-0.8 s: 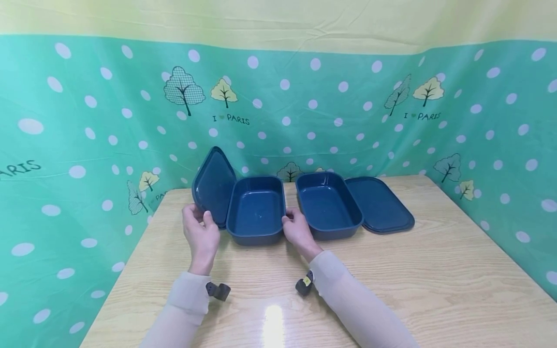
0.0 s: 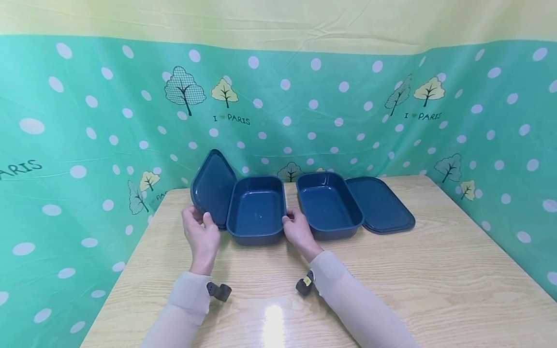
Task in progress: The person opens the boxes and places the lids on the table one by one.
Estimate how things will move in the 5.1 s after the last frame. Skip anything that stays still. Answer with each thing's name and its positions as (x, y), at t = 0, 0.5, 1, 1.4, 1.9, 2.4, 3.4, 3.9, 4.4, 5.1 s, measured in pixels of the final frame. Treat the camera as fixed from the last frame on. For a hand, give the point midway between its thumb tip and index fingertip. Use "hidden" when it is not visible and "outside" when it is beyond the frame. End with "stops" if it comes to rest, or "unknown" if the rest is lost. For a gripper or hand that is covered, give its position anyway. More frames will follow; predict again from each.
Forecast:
dark blue plastic lid: (213, 189) (212, 189) (212, 192) (212, 194) (212, 196) (211, 197) (209, 199) (208, 200) stops
left hand: (198, 212) (197, 212) (197, 213) (197, 215) (197, 216) (195, 217) (187, 219) (185, 222) (183, 224) (181, 228)

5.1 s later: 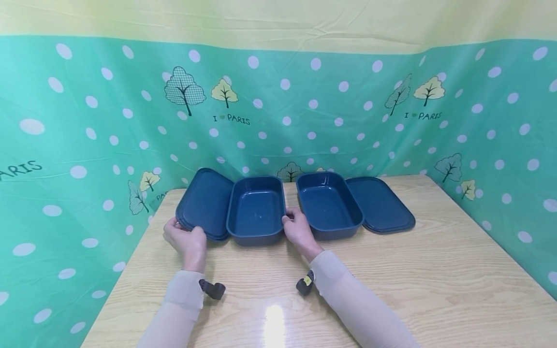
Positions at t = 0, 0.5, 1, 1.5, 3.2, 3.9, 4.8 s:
dark blue plastic lid: (205, 203) (204, 204) (204, 205) (203, 208) (204, 215) stops
left hand: (181, 228) (178, 229) (175, 230) (171, 233) (169, 239) (169, 239) unknown

